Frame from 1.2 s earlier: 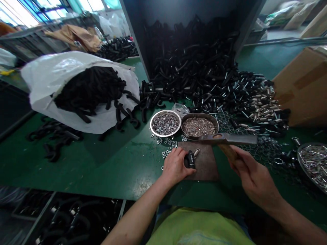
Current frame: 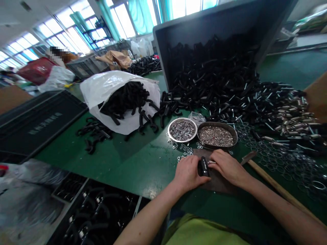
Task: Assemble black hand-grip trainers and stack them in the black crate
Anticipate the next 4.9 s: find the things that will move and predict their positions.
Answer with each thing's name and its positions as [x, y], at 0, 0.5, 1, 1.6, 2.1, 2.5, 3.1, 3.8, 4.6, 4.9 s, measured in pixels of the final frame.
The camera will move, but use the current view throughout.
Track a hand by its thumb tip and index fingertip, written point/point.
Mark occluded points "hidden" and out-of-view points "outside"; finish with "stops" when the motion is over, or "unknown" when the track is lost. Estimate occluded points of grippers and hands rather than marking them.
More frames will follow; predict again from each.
black grip handle with spring: [203, 167] [222, 175] [216, 171] [222, 183] [218, 175] [215, 185] [212, 180] stops
black hooked grip handle: hidden [151, 122] [164, 136] [201, 166] [201, 167] [199, 173] [199, 172] [199, 172] [203, 163] [203, 164]
left hand: [211, 180]/[202, 162] [157, 126]/[163, 124] [166, 128]/[167, 132] [224, 180]/[209, 162] [214, 177]/[203, 148] [214, 184]/[201, 156] [195, 143]/[194, 142] [182, 129]/[181, 130] [204, 165]/[204, 166] [206, 168]/[206, 169]
right hand: [208, 162]/[208, 162] [216, 161]/[214, 162] [215, 158]/[213, 158] [215, 167]/[213, 172] [217, 160]/[211, 167] [205, 167]/[208, 172] [204, 146]/[204, 147] [188, 123]/[186, 121] [207, 153]/[208, 155] [206, 157]/[207, 160]

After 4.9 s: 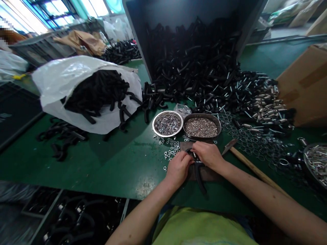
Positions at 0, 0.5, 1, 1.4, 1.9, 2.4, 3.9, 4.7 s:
wooden-handled hammer: [255, 169] [255, 168] [246, 165] [228, 170] [254, 177] [269, 177] hidden hidden
black grip handle with spring: [198, 172] [198, 173] [199, 174] [198, 174] [198, 174] [185, 165] [190, 167] [190, 167]
black hooked grip handle: [190, 157] [189, 158] [190, 159] [186, 162] [187, 160] [198, 168] [202, 166] [202, 166]
left hand: [192, 161]/[192, 162] [193, 160]/[193, 162] [196, 164]/[194, 166] [192, 168]/[189, 157] [187, 167]/[194, 160] [201, 175]/[199, 165] [179, 109]/[177, 108] [186, 136]/[185, 136]
right hand: [192, 150]/[193, 153] [244, 165]/[246, 159] [242, 163]/[237, 157] [224, 167]/[213, 154] [242, 174]/[233, 160] [202, 161]/[195, 154] [181, 112]/[182, 110] [198, 138]/[197, 139]

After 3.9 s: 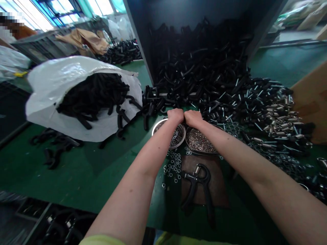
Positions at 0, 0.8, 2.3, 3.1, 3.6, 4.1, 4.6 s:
wooden-handled hammer: hidden hidden hidden [264, 196] [238, 199] outside [249, 211]
black grip handle with spring: [192, 186] [192, 186] [190, 192] [194, 191] [194, 190] [192, 185] [193, 184]
black hooked grip handle: [206, 187] [206, 187] [208, 190] [209, 191] stops
left hand: [182, 117]/[180, 115] [189, 154]/[188, 153] [204, 184]/[201, 181] [201, 190]/[205, 183] [198, 192]/[203, 182] [195, 194]/[193, 189] [195, 193]/[194, 191]
right hand: [184, 121]/[185, 118] [203, 156]/[202, 158] [186, 121]/[184, 122] [272, 200]/[261, 180] [239, 193]/[227, 173] [254, 223]/[233, 198] [243, 198]/[230, 176]

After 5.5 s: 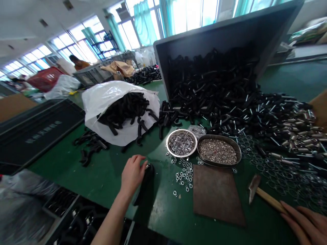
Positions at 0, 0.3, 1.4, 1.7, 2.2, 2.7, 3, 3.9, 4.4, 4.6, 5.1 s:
wooden-handled hammer: [268, 198] [272, 200] [319, 237] stops
black hooked grip handle: [146, 177] [145, 178] [144, 184] stops
black grip handle: hidden [180, 121] [167, 168] [176, 181] [188, 197] [207, 212] [214, 209] [220, 209] [224, 205] [230, 212] [208, 203]
small steel spring: hidden hidden hidden [229, 187] [213, 199] [222, 195] [225, 198] [226, 186] [230, 189] [241, 204] [206, 176]
left hand: [147, 161]/[146, 159] [184, 124]/[185, 118] [176, 167]/[174, 167] [173, 179]/[178, 177] [208, 200]/[207, 196] [223, 208]/[216, 207] [234, 215]/[224, 212] [220, 187]/[230, 204] [237, 208]/[233, 209] [239, 212]/[235, 219] [204, 179]/[213, 194]

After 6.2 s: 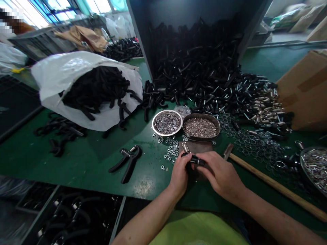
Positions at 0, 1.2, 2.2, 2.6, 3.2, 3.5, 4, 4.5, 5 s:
small steel spring: [185, 147] [197, 156] hidden hidden [196, 151] [196, 153] [187, 147] [193, 151] [194, 149]
black adjustment knob with screw: [200, 162] [194, 169] [195, 169] [195, 168] [194, 168] [194, 168] [179, 154] [185, 159] [183, 155]
left hand: [191, 155]/[193, 158] [197, 175]/[192, 157] [196, 174]/[191, 159] [196, 174]/[193, 153] [197, 176]/[195, 152] [199, 175]/[195, 153] [176, 150]/[186, 155] [182, 155]/[190, 157] [180, 151]/[193, 156]
right hand: [201, 163]/[197, 156] [166, 129]/[166, 129] [194, 153]/[195, 157] [193, 151]/[193, 152] [178, 113]/[177, 113] [180, 107]/[178, 105] [195, 150]/[195, 149] [194, 158]/[196, 161] [202, 151]/[203, 151]

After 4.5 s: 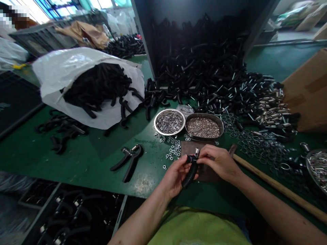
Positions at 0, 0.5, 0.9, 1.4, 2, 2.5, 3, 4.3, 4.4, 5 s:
wooden-handled hammer: [271, 182] [271, 182] [271, 182] [271, 182] [250, 171] [244, 166] [236, 180] [252, 165] stops
black grip handle: [192, 171] [194, 169] [194, 170] [193, 158] [194, 166] [195, 167] [194, 168] [211, 166] [209, 166] [214, 179]
small steel spring: [197, 152] [198, 149] [198, 150] [200, 151] [201, 156] [203, 157] [202, 158] hidden hidden hidden
black adjustment knob with screw: [188, 159] [187, 156] [187, 156] [192, 163] [197, 171] [199, 173] [199, 174] [224, 160] [224, 157] [232, 176]
black hooked grip handle: hidden hidden hidden hidden hidden hidden hidden [147, 117] [157, 132] [193, 162]
left hand: [186, 155]/[194, 158] [183, 151]/[197, 157] [184, 151]/[197, 156] [199, 169]/[199, 155] [200, 180]/[195, 160] [200, 178]/[194, 160] [201, 178]/[194, 160] [153, 122]/[148, 114] [165, 135]/[160, 125] [219, 184]/[200, 157]
right hand: [198, 159]/[200, 162] [207, 152]/[208, 152] [199, 158]/[203, 159] [202, 160]/[198, 159] [230, 165]/[229, 155] [239, 171]/[228, 160] [228, 174]/[219, 162] [211, 154]/[207, 154] [211, 152]/[206, 152] [213, 165]/[206, 165]

